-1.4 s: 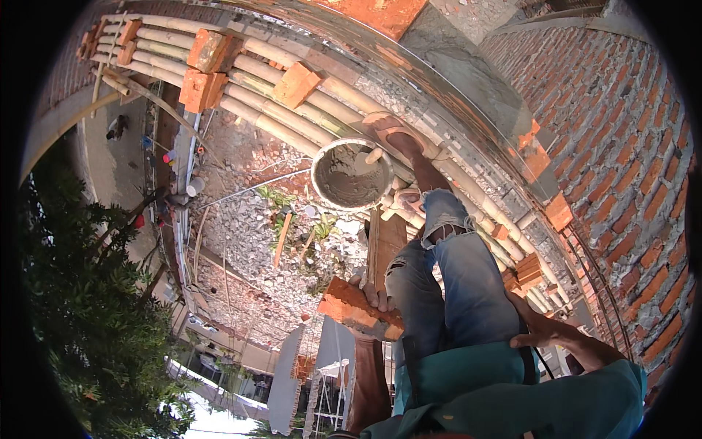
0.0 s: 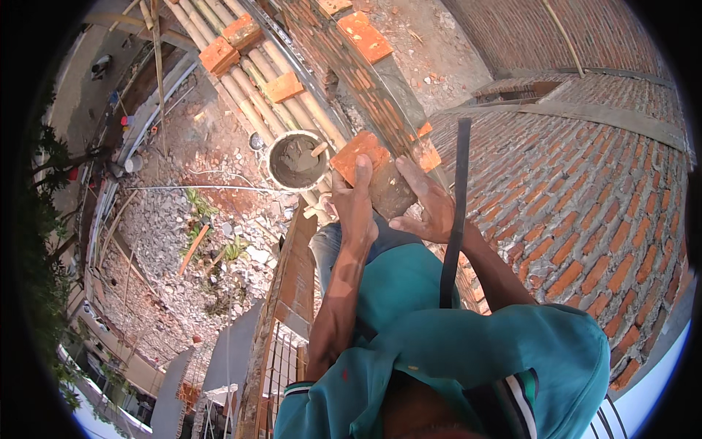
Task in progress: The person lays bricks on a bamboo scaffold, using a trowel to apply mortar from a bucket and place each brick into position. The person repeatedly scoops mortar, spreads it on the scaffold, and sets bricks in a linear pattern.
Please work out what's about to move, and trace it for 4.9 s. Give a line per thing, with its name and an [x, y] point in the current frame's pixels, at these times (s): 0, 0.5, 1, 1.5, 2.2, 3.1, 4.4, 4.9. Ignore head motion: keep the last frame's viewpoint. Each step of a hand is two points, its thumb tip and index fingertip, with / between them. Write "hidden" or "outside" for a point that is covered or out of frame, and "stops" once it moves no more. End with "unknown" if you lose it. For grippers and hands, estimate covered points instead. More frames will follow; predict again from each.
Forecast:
mortar-stained red brick: [373, 173] [418, 93] [401, 83] stops
wooden-handled trowel: [307, 158] [307, 158] [307, 158] [307, 158] [306, 159] [459, 91] [373, 22] [418, 72]
left hand: [354, 156]/[356, 149] [395, 126]/[396, 123] [336, 232]/[338, 229] [339, 240]/[343, 233] [332, 264]/[336, 249] [370, 86]/[355, 83] [360, 50]/[344, 45] [358, 50]/[340, 46]
right hand: [401, 215]/[417, 158] [415, 119]/[438, 86] [397, 107]/[419, 78] [396, 101]/[417, 74] [321, 153]/[326, 139] [441, 149]/[446, 143] [396, 64]/[400, 49] [432, 126]/[442, 111]

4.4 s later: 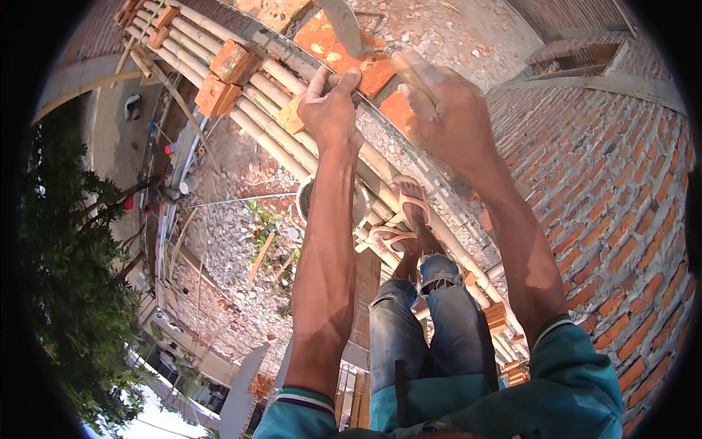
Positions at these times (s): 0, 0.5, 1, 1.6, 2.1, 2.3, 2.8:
wooden-handled trowel: [344, 26] [459, 97] [375, 28] [395, 4] [395, 46] [423, 73] [490, 124]
left hand: [355, 71]/[333, 64] [351, 71]/[328, 67] [350, 72]/[327, 68] [414, 124]/[360, 48] [413, 137]/[359, 53] [409, 137]/[358, 54] [410, 132]/[357, 50]
right hand: [415, 93]/[415, 60] [491, 198]/[508, 165] [443, 121]/[449, 80] [418, 47]/[428, 39] [423, 85]/[425, 80] [454, 116]/[455, 116] [523, 170]/[515, 183]

